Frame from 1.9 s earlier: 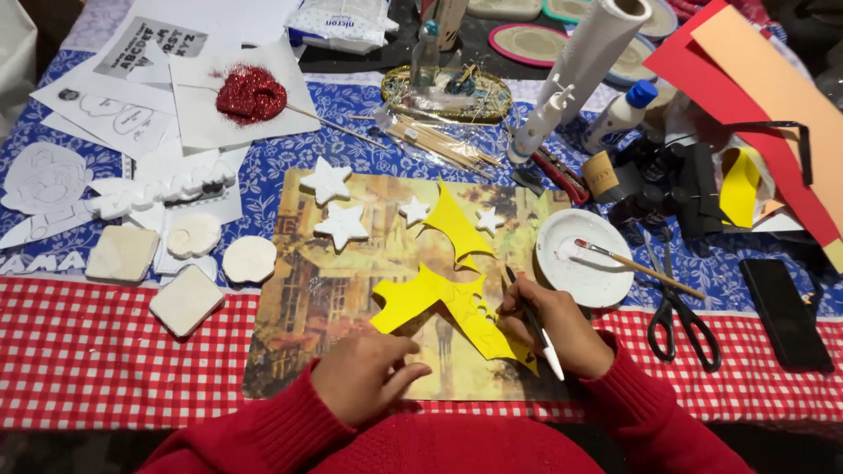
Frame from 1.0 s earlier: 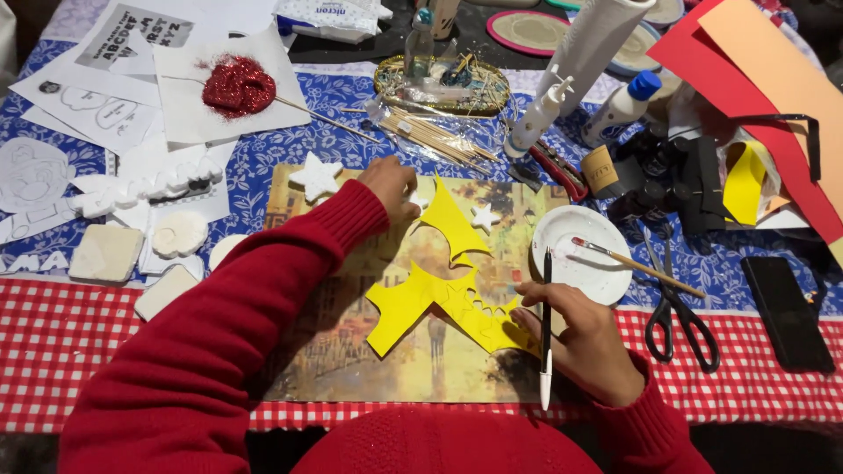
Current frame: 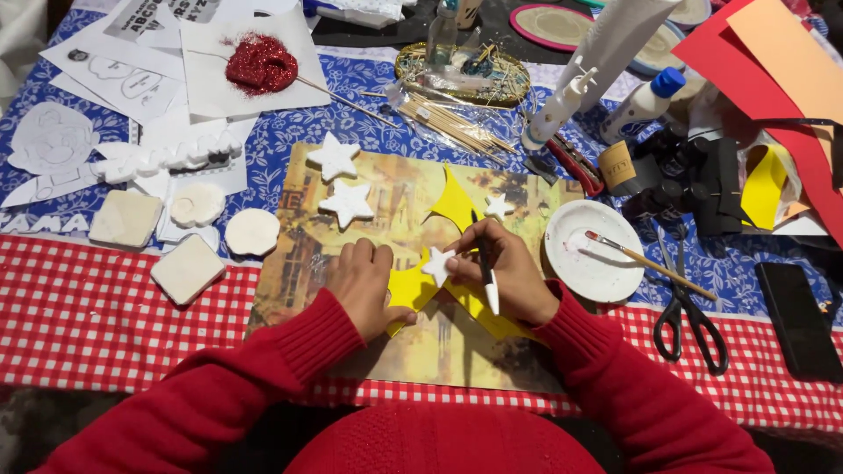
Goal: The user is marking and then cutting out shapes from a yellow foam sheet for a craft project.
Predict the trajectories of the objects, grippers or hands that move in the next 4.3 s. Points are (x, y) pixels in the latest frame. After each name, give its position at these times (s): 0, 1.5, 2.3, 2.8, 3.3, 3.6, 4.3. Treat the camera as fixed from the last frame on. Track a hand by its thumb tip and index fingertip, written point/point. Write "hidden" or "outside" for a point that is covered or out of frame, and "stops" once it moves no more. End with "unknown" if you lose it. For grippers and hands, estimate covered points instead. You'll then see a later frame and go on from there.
black pen with white cap: (486, 273) (463, 253) (496, 251) (470, 262) (486, 252) (487, 252) (455, 270)
small white foam star: (439, 265) (422, 239) (424, 237) (431, 235) (447, 226) (449, 229) (425, 251)
yellow foam sheet with cutouts: (436, 284) (433, 249) (448, 248) (443, 246) (435, 251) (434, 249) (420, 268)
left hand: (411, 319)/(384, 263) (424, 260)/(434, 243) (423, 257)/(432, 234) (424, 262)/(431, 239) (413, 244)/(426, 237) (410, 244)/(420, 237) (421, 275)/(432, 253)
right hand: (452, 264)/(461, 246) (439, 261)/(449, 236) (471, 239)/(473, 229) (435, 275)/(455, 253) (450, 261)/(472, 241) (454, 265)/(471, 243) (436, 285)/(437, 260)

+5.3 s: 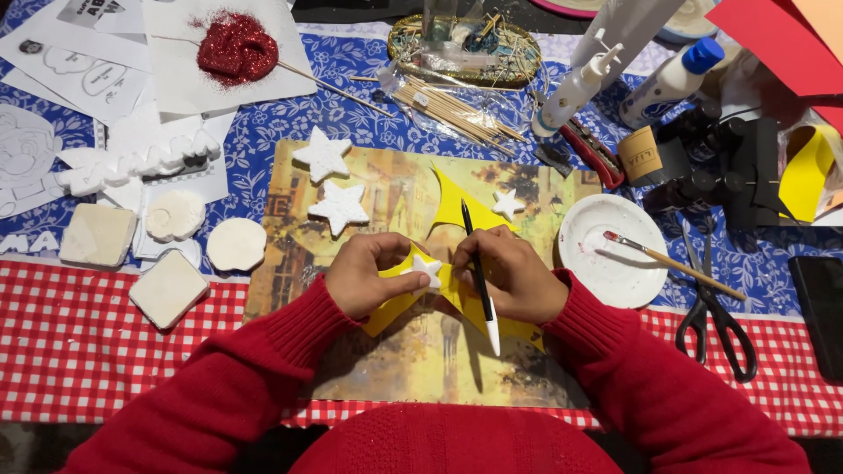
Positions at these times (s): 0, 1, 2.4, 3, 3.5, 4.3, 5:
black pen with white cap: (479, 278) (469, 283) (518, 283) (514, 307) (503, 314) (502, 309) (504, 307)
left hand: (423, 281)/(421, 258) (424, 280)/(427, 255) (427, 287)/(424, 265) (429, 290)/(421, 273) stops
right hand: (463, 277)/(462, 261) (446, 300)/(455, 277) (485, 267)/(479, 264) (464, 300)/(457, 282) (455, 300)/(449, 285) (454, 299)/(448, 284) (455, 293)/(451, 284)

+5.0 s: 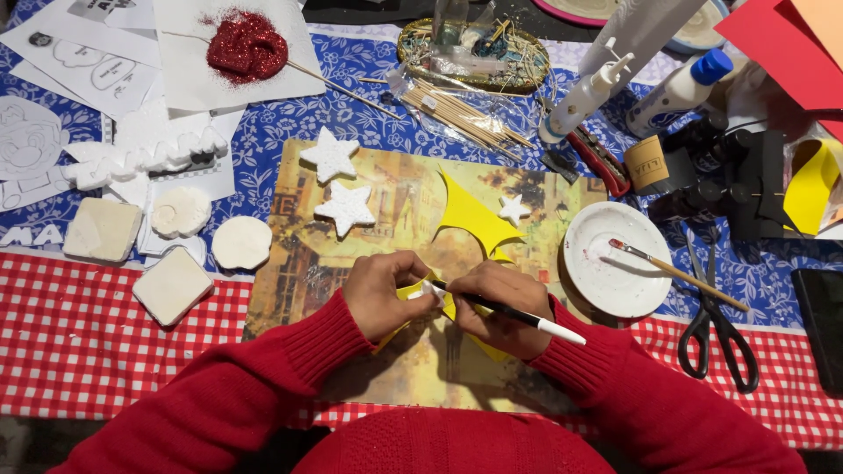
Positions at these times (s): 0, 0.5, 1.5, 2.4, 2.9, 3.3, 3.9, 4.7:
black pen with white cap: (508, 312) (514, 305) (533, 302) (514, 317) (513, 312) (514, 312) (524, 315) (512, 316)
left hand: (434, 298)/(425, 281) (434, 295)/(425, 279) (427, 294)/(419, 277) (426, 290)/(418, 273) (425, 290)/(418, 274) (425, 290)/(417, 274) (422, 284)/(411, 267) (421, 282)/(410, 267)
right hand: (459, 296)/(456, 287) (466, 294)/(464, 285) (481, 290)/(478, 281) (464, 302)/(459, 289) (465, 300)/(460, 288) (468, 304)/(463, 296) (475, 304)/(471, 293) (466, 305)/(460, 296)

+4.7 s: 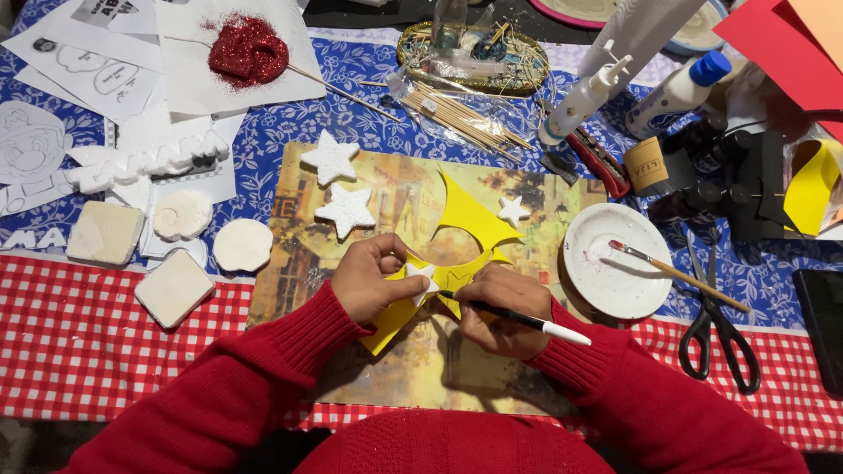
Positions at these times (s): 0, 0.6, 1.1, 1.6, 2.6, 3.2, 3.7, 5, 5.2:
black pen with white cap: (514, 316) (512, 327) (511, 326) (508, 334) (498, 346) (482, 367) (468, 359) (487, 355) (481, 349)
right hand: (468, 305)/(462, 295) (461, 309)/(457, 299) (460, 310)/(457, 297) (452, 315)/(445, 302) (447, 321)/(439, 311) (438, 337)/(436, 323) (436, 330)/(428, 310) (444, 327)/(442, 313) (441, 326)/(437, 308)

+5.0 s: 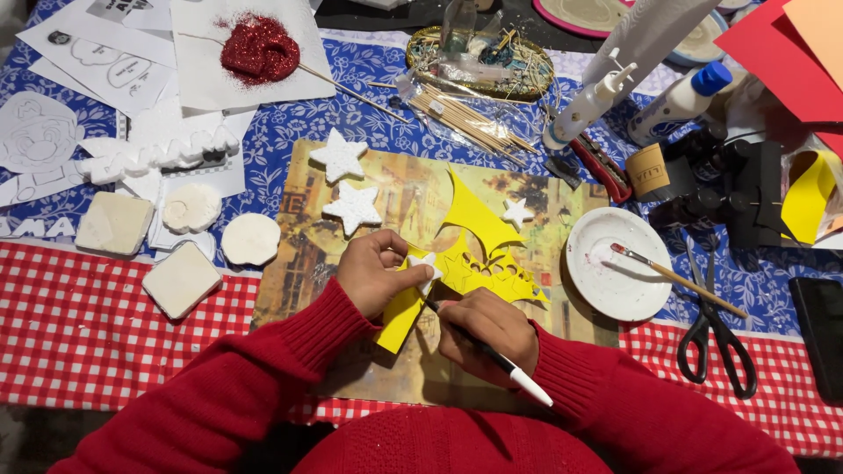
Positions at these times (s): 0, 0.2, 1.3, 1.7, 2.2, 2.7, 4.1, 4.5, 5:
black pen with white cap: (489, 353) (483, 346) (480, 345) (484, 341) (561, 308) (504, 316) (503, 326) (504, 339) (501, 344)
small white foam star: (423, 270) (424, 270) (430, 274) (431, 276) (429, 274) (427, 298) (436, 293) stops
left hand: (428, 272)/(410, 260) (429, 273)/(410, 260) (433, 277)/(418, 265) (434, 279)/(418, 266) (437, 280)/(429, 260) (443, 304)/(438, 256) (437, 305)/(435, 256) stops
right hand: (446, 324)/(445, 310) (443, 324)/(440, 305) (438, 322)/(433, 303) (440, 320)/(439, 303) (502, 291)/(502, 282) (452, 314)/(452, 302) stops

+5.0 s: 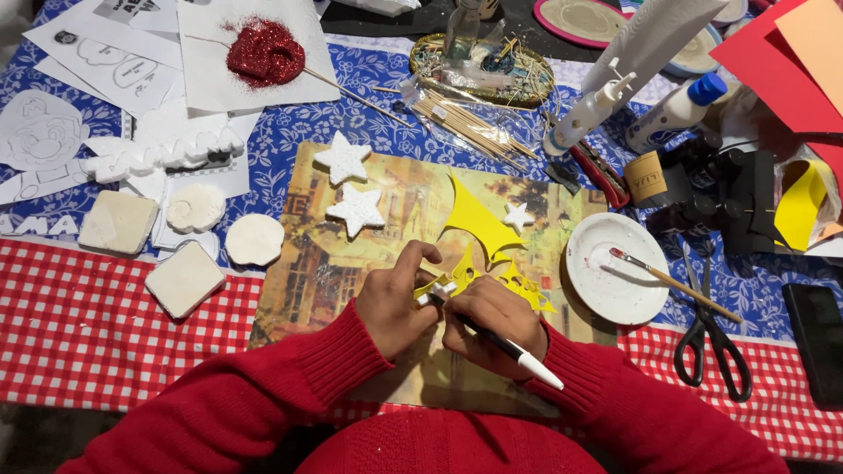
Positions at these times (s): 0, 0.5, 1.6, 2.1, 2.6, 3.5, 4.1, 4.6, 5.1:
black pen with white cap: (502, 344) (511, 331) (481, 298) (562, 255) (523, 304) (494, 306) (490, 301) (476, 304) (474, 305)
small white foam star: (439, 291) (432, 294) (433, 271) (510, 219) (465, 275) (444, 286) (440, 286) stops
yellow foam sheet with cutouts: (462, 275) (461, 274) (438, 279) (450, 254) (446, 261) (443, 265) stops
left hand: (436, 303)/(435, 258) (439, 299)/(434, 256) (437, 286)/(428, 240) (422, 277)/(421, 257) (415, 290)/(430, 247) (420, 248)/(440, 259) (438, 290)/(448, 260) (438, 289)/(446, 261) (428, 255)/(440, 267)
right hand: (452, 316)/(453, 305) (462, 300)/(462, 293) (453, 298)/(455, 268) (515, 241)/(546, 208) (481, 291)/(499, 267) (459, 303)/(464, 275) (457, 311)/(473, 269) (455, 308)/(458, 276) (452, 305)/(454, 277)

